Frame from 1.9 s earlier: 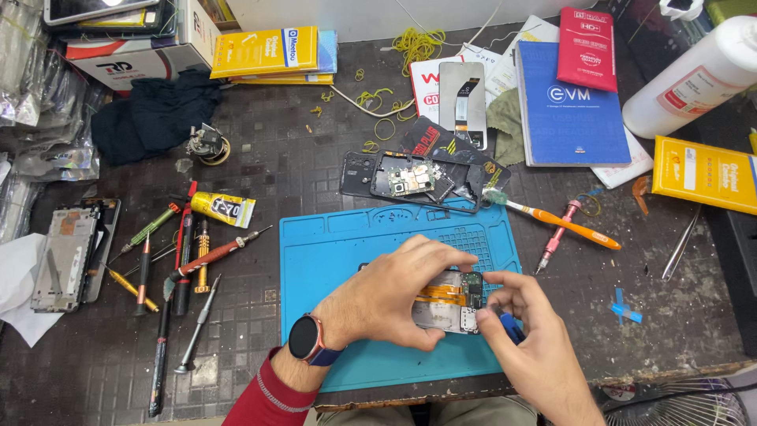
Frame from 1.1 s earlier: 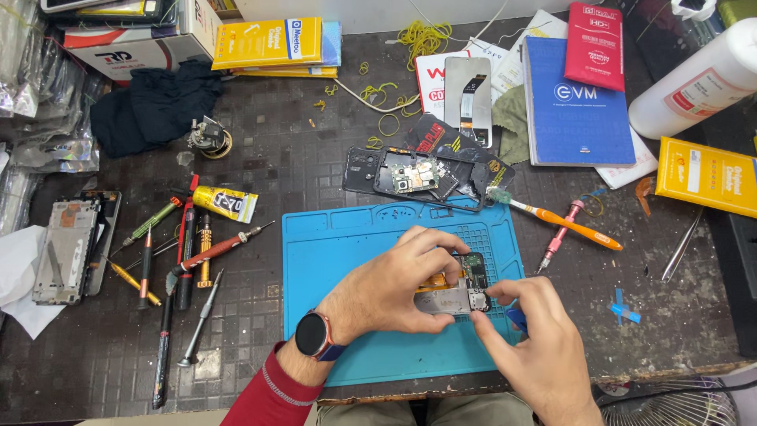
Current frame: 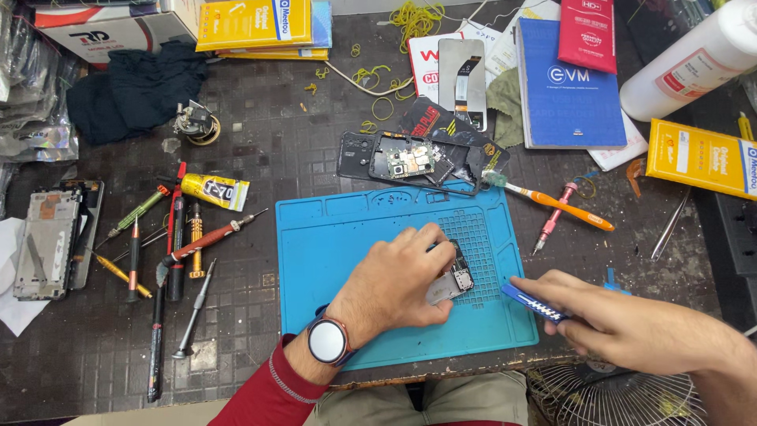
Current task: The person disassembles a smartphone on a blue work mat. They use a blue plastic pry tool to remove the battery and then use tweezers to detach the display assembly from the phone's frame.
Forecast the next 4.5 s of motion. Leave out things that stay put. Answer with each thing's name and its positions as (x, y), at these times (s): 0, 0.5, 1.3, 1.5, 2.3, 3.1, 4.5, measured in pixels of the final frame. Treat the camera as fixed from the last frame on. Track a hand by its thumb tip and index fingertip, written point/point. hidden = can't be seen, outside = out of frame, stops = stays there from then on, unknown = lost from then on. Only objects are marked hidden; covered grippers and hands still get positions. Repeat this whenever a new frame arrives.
blue plastic blade pry tool: (536, 305) (523, 305) (474, 290) (477, 288) hidden (470, 298) (468, 296)
right hand: (558, 329)/(515, 283) (508, 306)/(513, 287) (474, 304)/(466, 274) (481, 301)/(469, 269) (472, 310)/(468, 281) (466, 326)/(459, 285) (463, 328)/(456, 284)

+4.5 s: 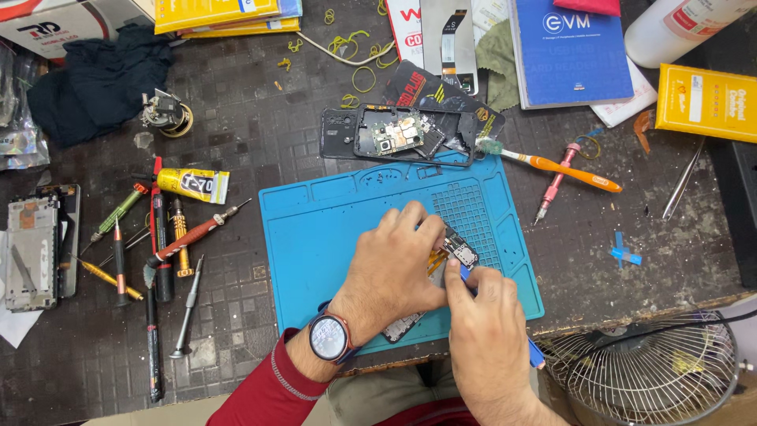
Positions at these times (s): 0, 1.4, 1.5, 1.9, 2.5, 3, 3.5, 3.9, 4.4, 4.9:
blue plastic blade pry tool: (467, 276) (490, 257) (495, 252) (495, 282) hidden hidden hidden (487, 292) (486, 295) (503, 280)
left hand: (450, 274)/(432, 244) (455, 288)/(433, 247) (457, 287)/(433, 247) (457, 287)/(433, 248) (455, 286)/(432, 247) (455, 286)/(430, 249) (453, 286)/(430, 248) (453, 277)/(430, 248) (458, 277)/(432, 246) (457, 287)/(436, 240)
right hand: (464, 309)/(454, 264) (477, 264)/(484, 245) (493, 263)/(489, 236) (492, 294)/(479, 250) (486, 300)/(468, 256) (483, 299)/(469, 254) (489, 311)/(473, 259) (481, 320)/(467, 259) (481, 326)/(463, 263) (486, 280)/(490, 250)

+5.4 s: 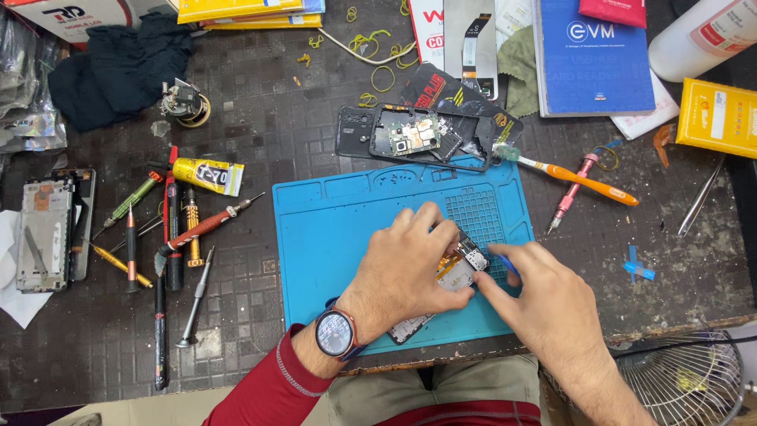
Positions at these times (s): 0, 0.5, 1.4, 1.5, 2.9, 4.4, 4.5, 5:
blue plastic blade pry tool: (509, 266) (482, 279) (483, 280) (483, 280) (485, 270) (497, 265) (491, 269) (477, 285)
small black and silver speaker module: (475, 258) (473, 257) (475, 256) (475, 257) (472, 256) (465, 271) stops
left hand: (465, 290)/(446, 246) (461, 287)/(447, 246) (463, 288)/(460, 240) (463, 289)/(457, 243) (463, 287)/(452, 240) (446, 292)/(451, 224) stops
right hand: (480, 280)/(492, 251) (477, 289)/(489, 258) (475, 286)/(494, 260) (474, 285)/(496, 260) (477, 278)/(496, 256) (466, 286)/(476, 244) (467, 288)/(473, 248) (465, 288)/(476, 260)

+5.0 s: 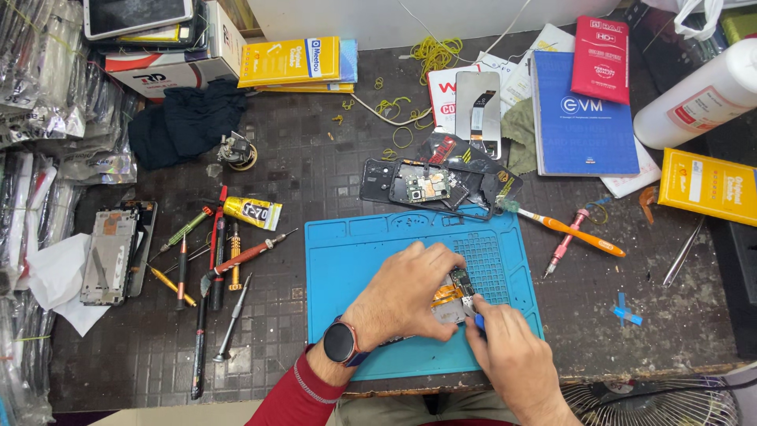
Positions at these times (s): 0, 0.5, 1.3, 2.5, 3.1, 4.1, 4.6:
blue plastic blade pry tool: (480, 322) (479, 324) (472, 317) (502, 300) (500, 289) stops
small black and silver speaker module: (468, 304) (468, 303) (468, 300) (479, 292) (481, 297) (487, 302) (485, 305)
left hand: (448, 323)/(457, 265) (455, 326)/(462, 281) (450, 324)/(459, 284) (460, 311)/(467, 253) (464, 315)/(473, 267) (467, 320)/(457, 294) (464, 318)/(458, 286)
right hand: (470, 324)/(480, 298) (469, 321)/(479, 298) (465, 324)/(484, 300) (470, 302)/(492, 295) (472, 306)/(496, 299) (478, 310)/(503, 294) (479, 310)/(501, 304)

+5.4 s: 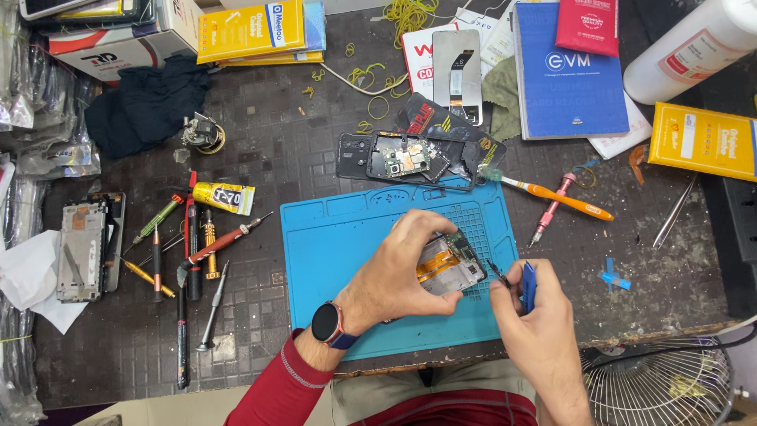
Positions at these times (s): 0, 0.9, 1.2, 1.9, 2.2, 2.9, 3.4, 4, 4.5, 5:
open phone frame with orange flex cable: (439, 270) (436, 267) (435, 269) (437, 291) (437, 293) (436, 290) (438, 287) (439, 284) (431, 288) (413, 294)
blue plastic blade pry tool: (529, 289) (554, 284) (552, 276) (560, 238) (494, 165) (427, 115) (510, 205) (502, 247) stops
small black and silver speaker module: (499, 275) (504, 265) (509, 266) (502, 230) (460, 168) (413, 117) (390, 139) stops
left hand: (456, 297)/(451, 229) (455, 293)/(434, 248) (451, 295)/(440, 229) (447, 319)/(458, 248) (445, 320)/(457, 253) (443, 319)/(455, 249) (451, 317)/(459, 253) (444, 306)/(444, 268) (438, 310)/(445, 257) (427, 290)/(434, 257)
right hand: (494, 283)/(511, 283) (522, 269)/(517, 272) (535, 265)/(539, 280) (520, 229)/(521, 235) (463, 171)/(472, 173) (405, 127)/(420, 130) (515, 222)/(517, 196) (482, 267)/(482, 254) (458, 284)/(463, 274) (454, 280)/(460, 270)

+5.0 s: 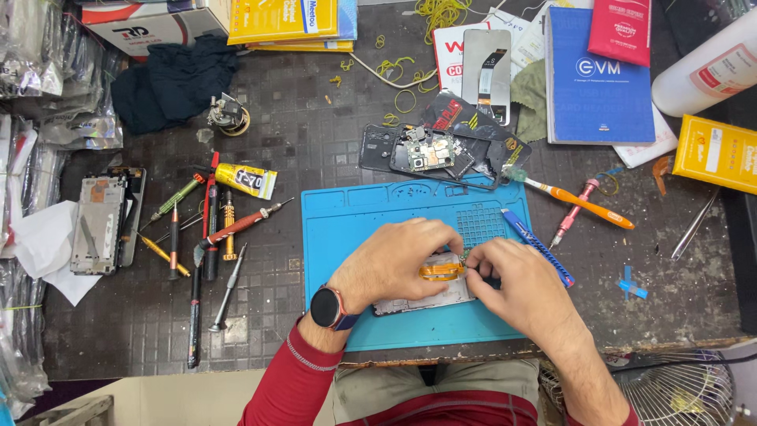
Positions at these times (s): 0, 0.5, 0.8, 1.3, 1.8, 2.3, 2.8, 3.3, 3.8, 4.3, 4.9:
open phone frame with orange flex cable: (431, 286) (433, 287) (416, 283) (410, 285) (411, 284) (417, 283) stops
left hand: (444, 283)/(454, 251) (435, 278)/(446, 256) (409, 313)/(409, 254) (402, 312)/(402, 260) (403, 312)/(406, 264) (405, 310)/(403, 270) (403, 311)/(400, 285) (410, 300)/(401, 272) (407, 290)/(397, 269) stops
right hand: (470, 275)/(477, 266) (468, 281)/(469, 265) (465, 281)/(465, 268) (465, 276)/(470, 267) (469, 266)/(465, 260) (477, 276)/(472, 266) (479, 265)/(476, 259) (471, 282)/(467, 266) (469, 288)/(466, 270) (465, 281)/(470, 269) (474, 291)/(473, 270)

